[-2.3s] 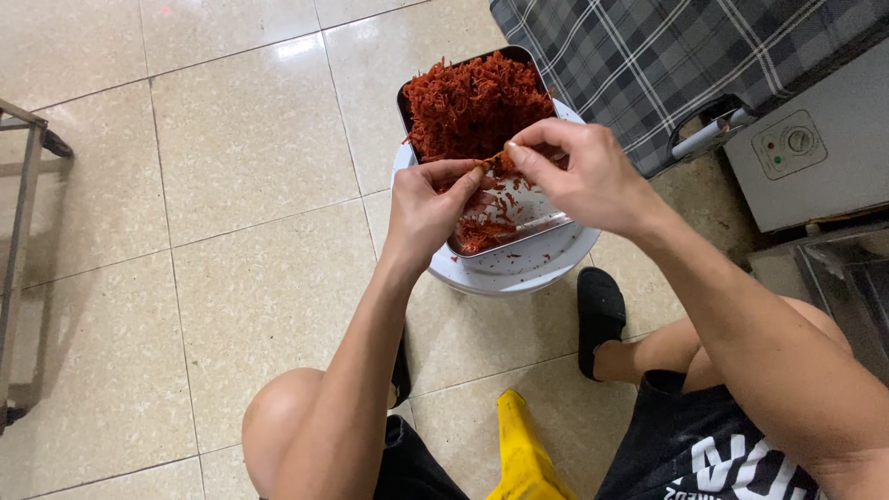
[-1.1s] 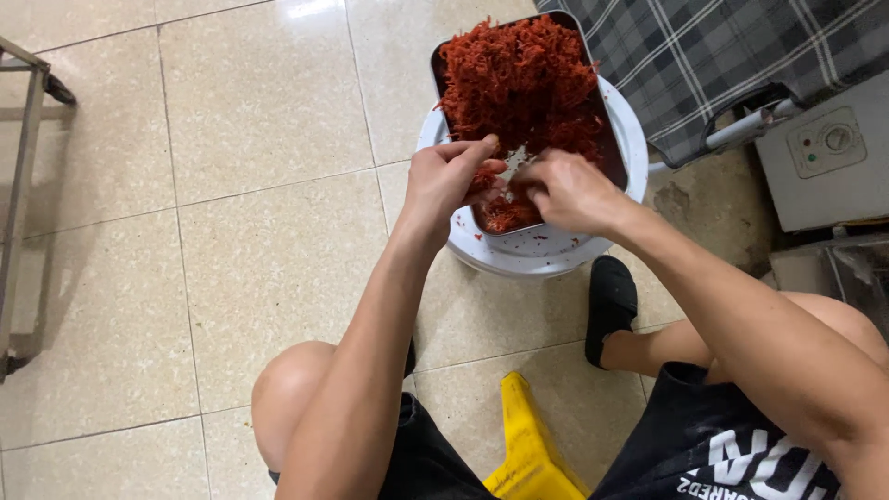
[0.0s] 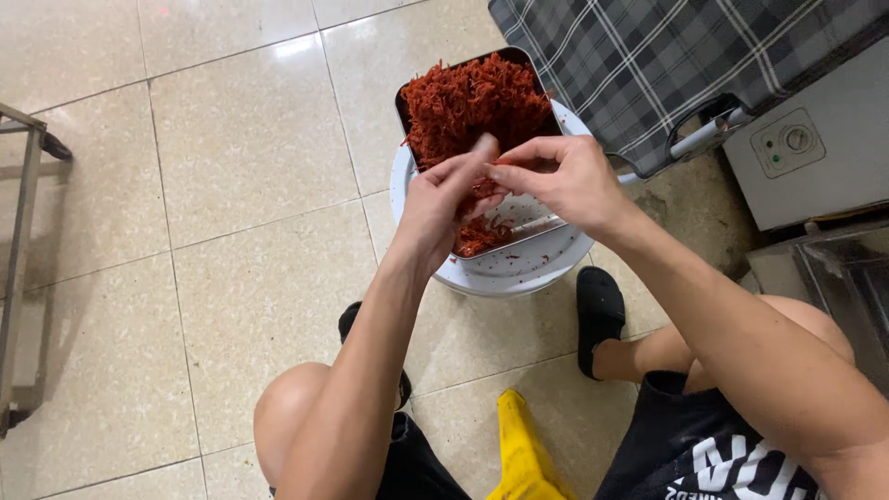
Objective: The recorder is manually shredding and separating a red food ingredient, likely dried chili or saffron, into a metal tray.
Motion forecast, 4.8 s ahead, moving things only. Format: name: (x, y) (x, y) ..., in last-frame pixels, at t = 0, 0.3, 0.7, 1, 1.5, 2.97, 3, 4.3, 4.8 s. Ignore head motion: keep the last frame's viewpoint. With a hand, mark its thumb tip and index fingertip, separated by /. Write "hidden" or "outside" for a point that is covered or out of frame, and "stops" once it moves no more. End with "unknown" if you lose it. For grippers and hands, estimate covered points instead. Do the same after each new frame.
handful of red food shreds: (481, 187) (489, 166) (489, 179) (504, 180) (498, 164) (498, 173) stops
left hand: (479, 152)/(495, 159) (464, 150)/(481, 149) (469, 154)/(489, 165) (487, 180)/(485, 172) (480, 170)/(481, 145) (485, 172)/(499, 167) (484, 172)/(497, 166) (483, 169)/(494, 169) (490, 175)/(500, 175)
right hand: (500, 174)/(498, 169) (524, 141)/(514, 154) (513, 158)/(508, 157) (522, 164)/(509, 164) (521, 142)/(504, 167) (510, 155)/(504, 159) (513, 154)/(507, 156) (532, 135)/(517, 136) (508, 175)/(505, 165)

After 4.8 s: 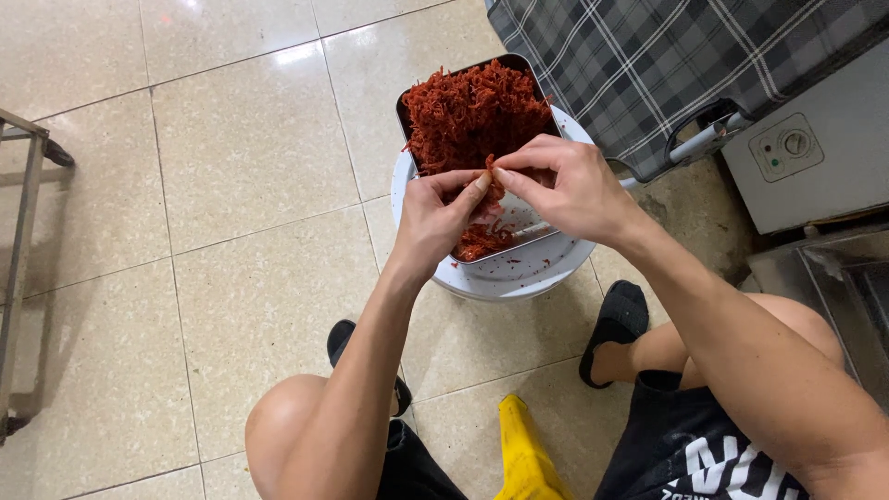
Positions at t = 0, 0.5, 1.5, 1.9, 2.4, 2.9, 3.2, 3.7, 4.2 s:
right hand: (504, 177)/(501, 167) (501, 177)/(499, 167) (525, 132)/(521, 134) (499, 168)/(496, 167) (494, 168)/(490, 180) (518, 138)/(512, 149) (498, 165)/(493, 168) (495, 166)/(493, 178) (510, 157)/(508, 150)

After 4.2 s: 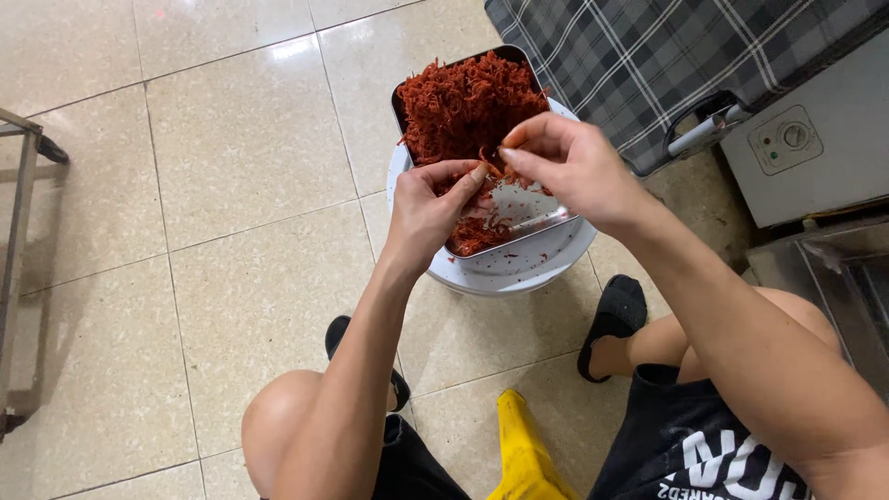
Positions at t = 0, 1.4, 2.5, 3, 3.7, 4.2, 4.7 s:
handful of red food shreds: (492, 169) (487, 167) (475, 171) (475, 211) (468, 205) (475, 189) (469, 176)
left hand: (481, 169)/(485, 170) (478, 168)/(485, 168) (472, 167)/(475, 169) (489, 211)/(473, 209) (453, 159)/(487, 187) (465, 179)/(475, 150) (473, 181)/(476, 143)
right hand: (510, 153)/(508, 146) (498, 160)/(494, 161) (540, 129)/(520, 145) (515, 192)/(498, 185) (493, 187)/(490, 177) (494, 185)/(496, 177) (499, 162)/(503, 173)

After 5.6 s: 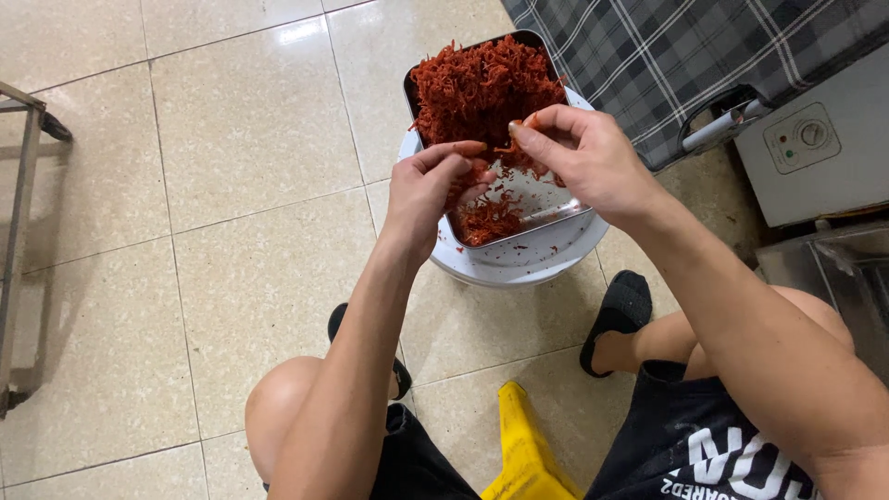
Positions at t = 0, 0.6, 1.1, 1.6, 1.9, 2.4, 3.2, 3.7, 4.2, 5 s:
handful of red food shreds: (486, 161) (501, 163) (495, 155) (505, 157) (503, 156) (497, 156) (501, 158) (498, 154) stops
left hand: (463, 157)/(479, 148) (496, 167)/(505, 169) (482, 159)/(491, 157) (496, 166)/(499, 159) (484, 158)/(493, 153) (490, 163)/(495, 160) (493, 163)/(499, 159) (490, 158)/(497, 155) (485, 156)/(492, 155) (484, 155)/(487, 155)
right hand: (519, 132)/(514, 139) (505, 146)/(505, 151) (508, 149)/(501, 148) (513, 141)/(504, 148) (524, 122)/(515, 149) (505, 150)/(501, 157) (508, 150)/(506, 159) (506, 152)/(502, 160) (505, 152)/(503, 156) (510, 155)/(507, 150)

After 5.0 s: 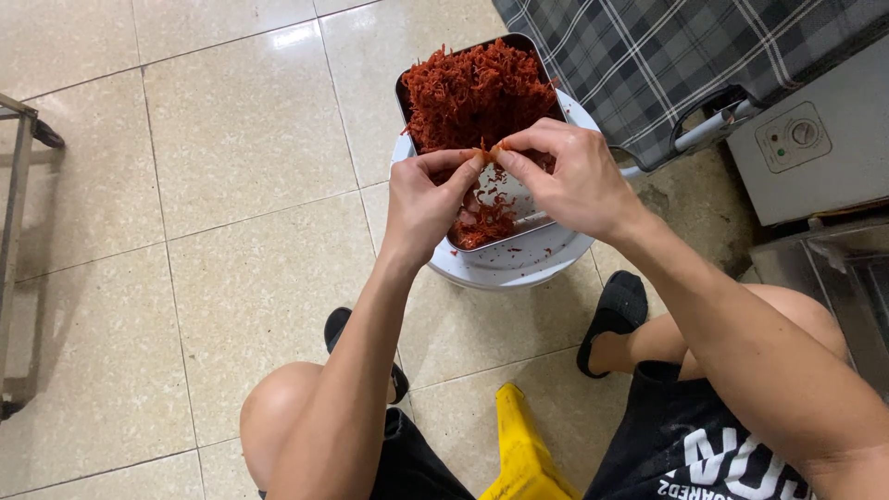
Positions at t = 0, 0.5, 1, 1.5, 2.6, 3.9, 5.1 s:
handful of red food shreds: (489, 156) (489, 158) (456, 165) (491, 211) (469, 193) (491, 168) (490, 164)
left hand: (480, 157)/(483, 157) (484, 160)/(487, 160) (448, 166)/(452, 163) (487, 211)/(483, 205) (469, 152)/(490, 158) (485, 164)/(493, 162) (485, 164)/(495, 163)
right hand: (505, 157)/(503, 151) (500, 162)/(497, 154) (534, 118)/(526, 110) (512, 201)/(527, 182) (496, 189)/(492, 180) (505, 164)/(503, 157) (506, 166)/(501, 159)

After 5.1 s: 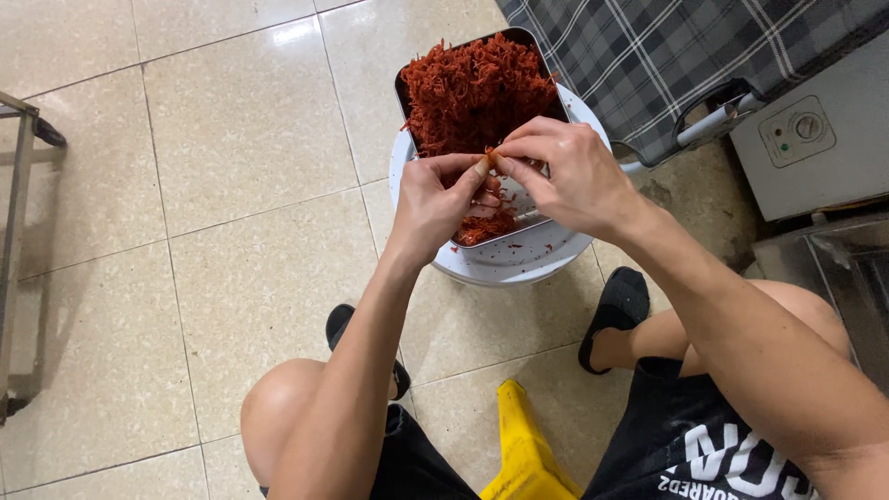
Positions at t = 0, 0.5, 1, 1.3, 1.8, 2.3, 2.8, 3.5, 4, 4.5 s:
handful of red food shreds: (490, 161) (489, 160) (486, 157) (485, 141) (492, 148) (489, 151) (488, 150) (476, 152) (489, 151) (480, 151)
left hand: (485, 161)/(495, 161) (488, 165)/(492, 165) (479, 160)/(484, 160) (460, 151)/(466, 150) (479, 156)/(482, 150) (481, 155)/(484, 152) (481, 158)/(483, 150) (464, 151)/(470, 146) (480, 158)/(485, 153) (468, 154)/(475, 149)
right hand: (506, 163)/(501, 156) (506, 167)/(499, 161) (497, 164)/(492, 159) (522, 139)/(514, 137) (509, 146)/(505, 141) (501, 155)/(502, 150) (500, 153)/(499, 147) (544, 109)/(536, 102) (499, 155)/(498, 151) (531, 125)/(526, 115)

